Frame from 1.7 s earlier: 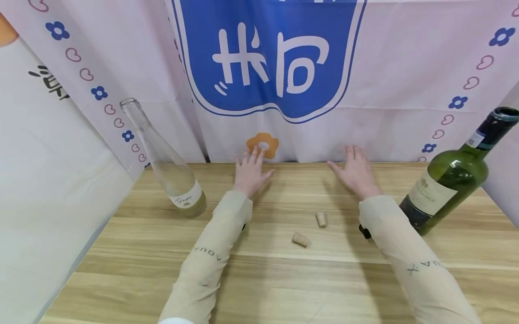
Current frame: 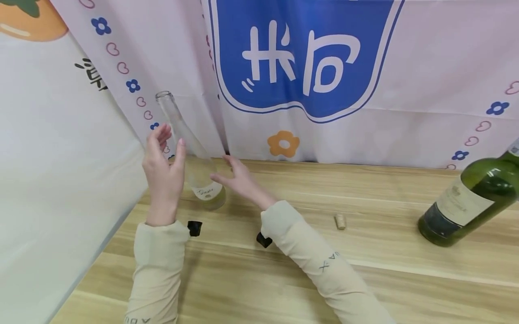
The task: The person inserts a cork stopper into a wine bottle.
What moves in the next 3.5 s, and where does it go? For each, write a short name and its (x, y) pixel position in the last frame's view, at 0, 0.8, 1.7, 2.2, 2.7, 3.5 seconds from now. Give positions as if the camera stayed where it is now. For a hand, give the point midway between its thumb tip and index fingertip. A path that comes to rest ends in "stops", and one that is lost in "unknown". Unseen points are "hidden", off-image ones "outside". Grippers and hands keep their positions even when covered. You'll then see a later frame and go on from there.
clear glass wine bottle: (195, 160) (195, 160) (203, 164) (234, 167) (282, 178) (336, 214)
left hand: (168, 132) (185, 136) (198, 143) (232, 146) (283, 161) (338, 203)
right hand: (211, 164) (201, 171) (208, 181) (232, 190) (268, 199) (309, 231)

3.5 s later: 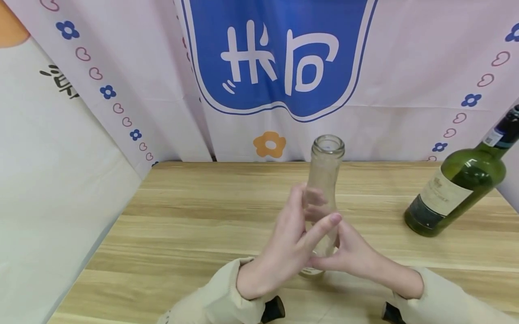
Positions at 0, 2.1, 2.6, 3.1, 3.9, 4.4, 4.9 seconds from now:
cork stopper: hidden hidden hidden hidden (328, 137) (341, 127) (327, 146)
left hand: (323, 204) (319, 214) stops

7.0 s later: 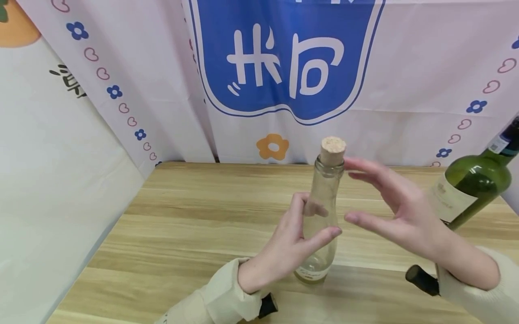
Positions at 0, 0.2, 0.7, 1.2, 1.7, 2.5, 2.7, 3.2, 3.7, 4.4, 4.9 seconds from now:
clear glass wine bottle: (319, 225) (320, 225) (320, 225) (319, 225) (312, 225) (247, 184) (230, 174) (197, 158) (195, 157) (195, 161) (196, 164)
cork stopper: (332, 151) (332, 151) (332, 151) (332, 152) (318, 153) (220, 94) (198, 82) (155, 69) (159, 76) (163, 94) (160, 95)
left hand: (323, 216) (323, 216) (324, 217) (322, 217) (315, 216) (246, 166) (228, 153) (191, 134) (185, 131) (185, 141) (175, 140)
right hand: (341, 192) (337, 211) (320, 244) (305, 254) (298, 253) (249, 211) (235, 203) (206, 186) (198, 180) (201, 185) (210, 199)

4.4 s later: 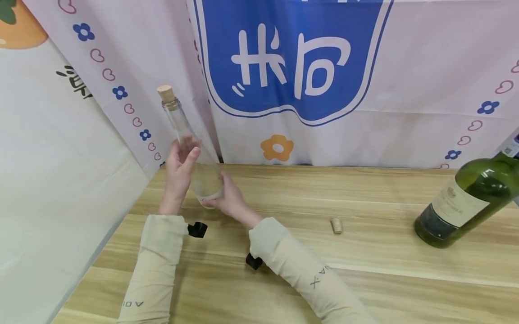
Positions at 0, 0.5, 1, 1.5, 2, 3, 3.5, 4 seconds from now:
left hand: (189, 142) (179, 141) (223, 164) (268, 193) (287, 209) (323, 211) (351, 215) (377, 221)
right hand: (204, 186) (214, 200) (244, 219) (283, 237) (329, 242) (409, 246) (447, 240) (474, 217)

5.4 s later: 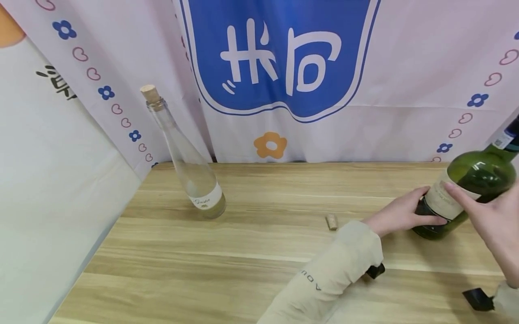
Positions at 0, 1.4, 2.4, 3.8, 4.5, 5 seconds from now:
green wine bottle: (465, 186) (407, 191) (330, 227) (321, 237) stops
left hand: (435, 207) (380, 217) (322, 244) (313, 251) stops
right hand: (461, 170) (389, 188) (319, 222) (326, 201) (326, 208) unknown

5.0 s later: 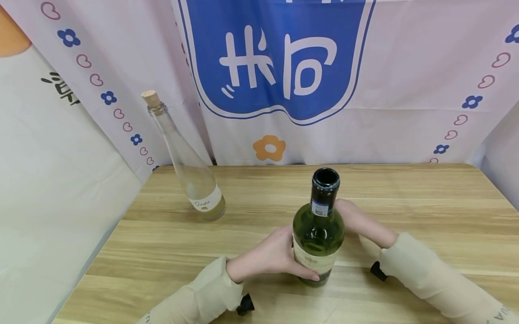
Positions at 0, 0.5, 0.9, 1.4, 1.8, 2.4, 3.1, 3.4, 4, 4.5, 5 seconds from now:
cork stopper: hidden hidden hidden (342, 158) (348, 141) (336, 151) (326, 170) stops

